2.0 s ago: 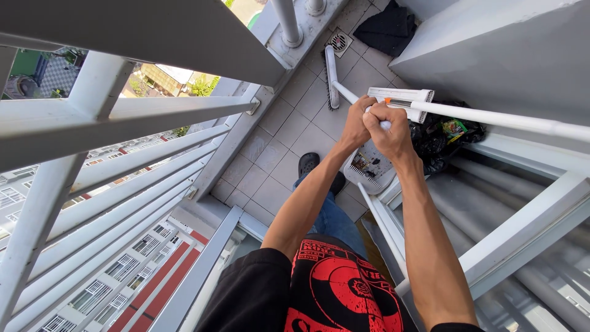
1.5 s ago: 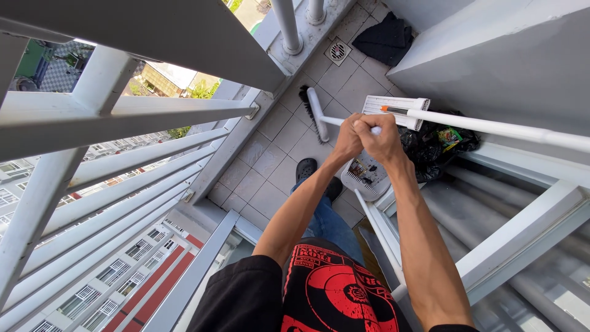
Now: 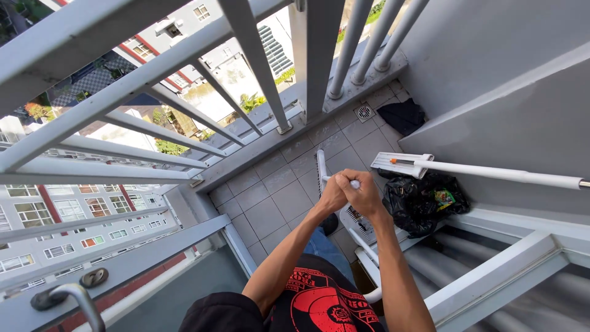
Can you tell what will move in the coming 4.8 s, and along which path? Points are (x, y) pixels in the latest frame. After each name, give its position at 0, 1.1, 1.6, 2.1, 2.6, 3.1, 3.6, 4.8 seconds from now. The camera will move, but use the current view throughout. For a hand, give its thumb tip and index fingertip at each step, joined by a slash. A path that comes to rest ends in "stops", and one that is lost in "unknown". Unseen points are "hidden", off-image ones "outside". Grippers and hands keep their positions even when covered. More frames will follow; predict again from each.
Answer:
white long-handled scrub brush: (326, 178) (299, 267) (315, 300) (308, 313) (293, 306) (292, 301) (293, 302) (340, 327)
left hand: (357, 185)/(355, 180) (316, 258)/(313, 247) (335, 302)/(314, 288) outside/(307, 314) (301, 325)/(298, 311) (308, 325)/(307, 310) (309, 328)/(310, 314) (333, 326)/(338, 312)
right hand: (339, 176)/(341, 186) (296, 283)/(297, 272) (314, 327)/(315, 312) (311, 325)/(310, 305) (299, 305)/(297, 288) (305, 310)/(302, 298) (306, 312)/(304, 298) (330, 309)/(326, 292)

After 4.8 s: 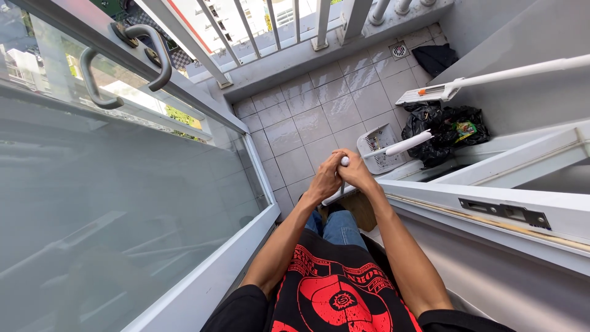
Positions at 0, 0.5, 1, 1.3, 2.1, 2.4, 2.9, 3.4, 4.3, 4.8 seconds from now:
white long-handled scrub brush: (344, 175) (351, 164) (346, 158) (338, 148) (348, 157) (351, 155) (337, 144) (355, 158) (336, 144) (355, 152)
left hand: (339, 170)/(346, 154) (348, 171)/(349, 157) (349, 166)/(351, 155) (348, 166)/(350, 154) (342, 166)/(345, 149) (344, 166)/(349, 153) (349, 168)/(355, 159) (349, 169)/(355, 150) (346, 164)/(352, 157) (347, 161)/(356, 144)
right hand: (336, 163)/(334, 152) (340, 161)/(336, 157) (338, 159)/(334, 154) (336, 159)/(336, 157) (335, 158)/(332, 159) (335, 158)/(331, 155) (338, 160)/(338, 158) (344, 158)/(341, 156) (334, 161)/(334, 158) (342, 149)/(340, 150)

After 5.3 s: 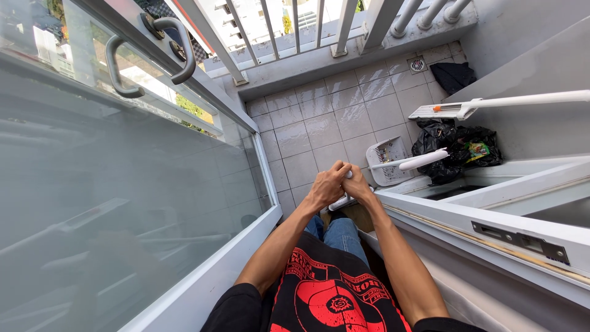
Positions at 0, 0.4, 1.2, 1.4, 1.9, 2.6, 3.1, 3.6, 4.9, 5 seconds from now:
white long-handled scrub brush: (347, 184) (353, 173) (333, 154) (344, 166) (342, 176) (329, 145) (344, 168) (342, 178) (346, 174) (346, 176)
left hand: (342, 184)/(350, 168) (342, 180)/(350, 170) (336, 172)/(344, 161) (335, 177)/(343, 158) (336, 186)/(342, 168) (340, 175)/(345, 171) (338, 179)/(344, 160) (336, 186)/(341, 169) (342, 187)/(344, 169) (341, 188)/(344, 169)
right hand: (337, 174)/(336, 173) (332, 172)/(336, 174) (331, 162)/(330, 159) (332, 165)/(329, 159) (329, 172)/(329, 171) (326, 171)/(327, 170) (332, 168)/(331, 166) (328, 176)/(331, 176) (332, 174)/(334, 174) (333, 176)/(335, 175)

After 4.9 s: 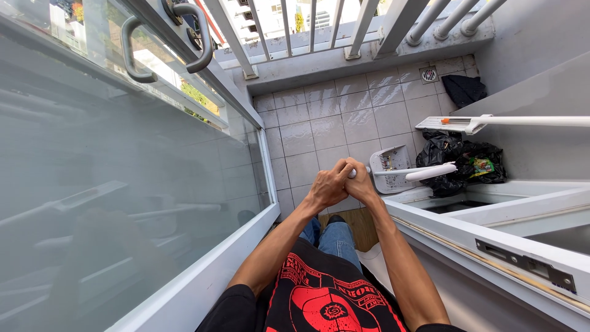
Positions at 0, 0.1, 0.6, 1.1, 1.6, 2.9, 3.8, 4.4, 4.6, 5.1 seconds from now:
white long-handled scrub brush: (353, 172) (353, 175) (355, 183) (350, 172) (337, 152) (339, 148) (351, 180) (341, 153) (339, 152) (357, 181)
left hand: (347, 185)/(351, 167) (347, 186)/(352, 168) (347, 187)/(351, 178) (347, 183)/(351, 176) (346, 178)/(347, 173) (347, 178)/(348, 175) (343, 186)/(348, 174) (350, 180)/(349, 177) (348, 177)/(348, 173) (356, 198)/(346, 175)

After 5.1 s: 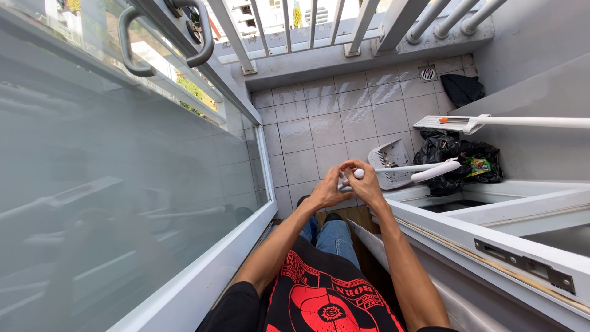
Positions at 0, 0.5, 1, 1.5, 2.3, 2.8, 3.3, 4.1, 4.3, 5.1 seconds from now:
white long-handled scrub brush: (354, 178) (348, 186) (341, 169) (342, 162) (351, 183) (330, 146) (356, 180) (342, 159) (338, 144) (356, 182)
left hand: (353, 196)/(343, 172) (355, 192)/(356, 187) (347, 186)/(351, 181) (352, 180)/(358, 175) (347, 196)/(348, 187) (345, 180)/(347, 176) (355, 190)/(357, 187) (346, 177)/(349, 173) (347, 173)/(350, 165) (356, 191)/(358, 188)
right hand: (342, 169)/(339, 169) (351, 169)/(348, 186) (345, 177)/(338, 186) (347, 168)/(342, 180) (342, 178)/(334, 185) (337, 177)/(336, 188) (342, 169)/(338, 180) (341, 168)/(336, 178) (341, 168)/(337, 178) (343, 173)/(340, 182)

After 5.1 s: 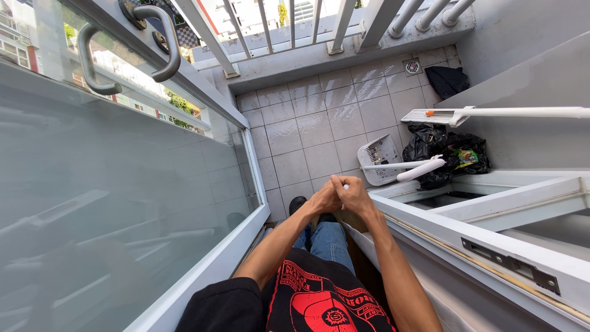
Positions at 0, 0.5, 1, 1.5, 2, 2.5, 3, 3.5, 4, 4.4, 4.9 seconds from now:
white long-handled scrub brush: (346, 186) (331, 170) (325, 154) (343, 181) (342, 184) (323, 148) (342, 180) (342, 187) (323, 150) (331, 164) (343, 186)
left hand: (346, 194)/(348, 192) (338, 188)/(342, 183) (338, 181)/(342, 178) (343, 188)/(344, 183) (337, 191)/(342, 186) (339, 175)/(337, 174) (339, 189)/(341, 185) (336, 192)/(337, 186) (329, 186)/(333, 173) (345, 185)/(348, 182) (345, 194)/(344, 191)
right hand: (332, 178)/(329, 187) (328, 175)/(323, 181) (328, 176)/(329, 188) (328, 172)/(328, 181) (330, 178)/(326, 188) (332, 174)/(332, 188) (335, 164)/(339, 184) (329, 178)/(331, 192) (317, 186)/(321, 196) (335, 176)/(334, 186) (334, 176)/(333, 183)

